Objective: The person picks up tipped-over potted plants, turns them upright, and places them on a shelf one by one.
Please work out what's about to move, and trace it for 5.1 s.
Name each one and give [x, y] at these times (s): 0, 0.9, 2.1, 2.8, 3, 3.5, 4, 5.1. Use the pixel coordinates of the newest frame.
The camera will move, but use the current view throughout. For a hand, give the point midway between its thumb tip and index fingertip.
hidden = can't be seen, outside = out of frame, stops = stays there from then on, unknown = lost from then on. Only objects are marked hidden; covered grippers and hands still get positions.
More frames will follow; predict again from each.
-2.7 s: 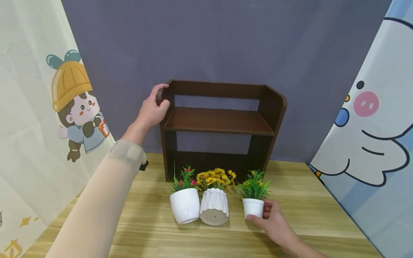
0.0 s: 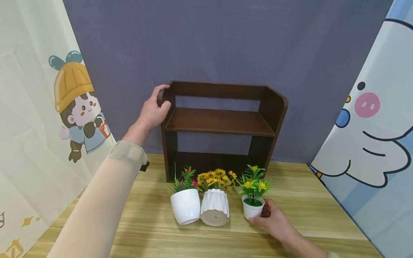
small white pot with green leaves and yellow flowers: [254, 196] [252, 194] [251, 196] [253, 193] [254, 191] [253, 184] [254, 172] [257, 143]
right hand: [256, 213] [254, 209] [252, 208] [254, 206] [254, 204] [253, 199] [255, 187] [256, 160]

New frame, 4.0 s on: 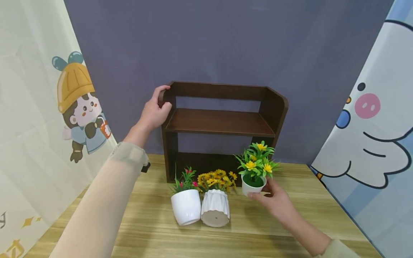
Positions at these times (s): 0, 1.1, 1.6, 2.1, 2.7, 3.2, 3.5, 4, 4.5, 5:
small white pot with green leaves and yellow flowers: [255, 173] [259, 144] [259, 132] [260, 125] [262, 119] [262, 116] [262, 116] [262, 115] [260, 114] [258, 113]
right hand: [256, 188] [258, 160] [258, 148] [259, 140] [262, 133] [262, 131] [261, 130] [260, 128] stops

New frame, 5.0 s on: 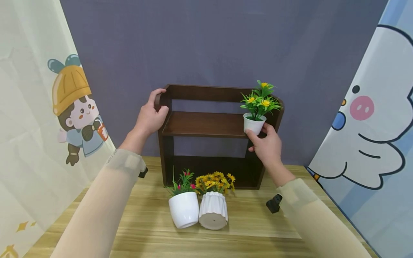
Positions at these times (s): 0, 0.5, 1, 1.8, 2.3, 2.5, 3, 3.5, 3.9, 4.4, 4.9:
right hand: [256, 126] [256, 128] [256, 128] [256, 127] [257, 127] [257, 127] [258, 126] [261, 130] [264, 139] [255, 172] [241, 204]

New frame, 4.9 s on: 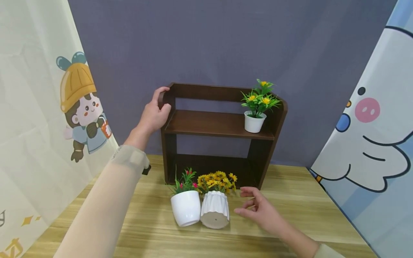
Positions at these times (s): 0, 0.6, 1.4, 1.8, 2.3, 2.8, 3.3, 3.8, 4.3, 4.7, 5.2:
ribbed white pot with yellow daisies: [216, 200] [216, 200] [216, 199] [216, 199] [219, 198] [219, 197] [222, 193] [222, 191] stops
right hand: [240, 201] [228, 211] [222, 204] [222, 205] [225, 204] stops

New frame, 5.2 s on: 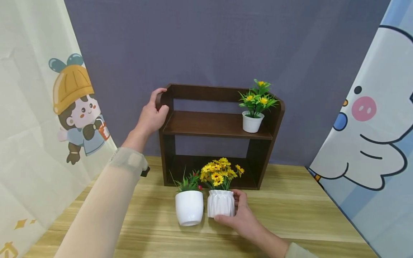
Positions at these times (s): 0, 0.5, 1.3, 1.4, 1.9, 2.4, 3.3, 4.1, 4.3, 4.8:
right hand: [227, 206] [226, 207] [226, 211] [226, 212] [227, 211] [229, 212] [228, 215] [228, 211] [228, 208] [227, 203]

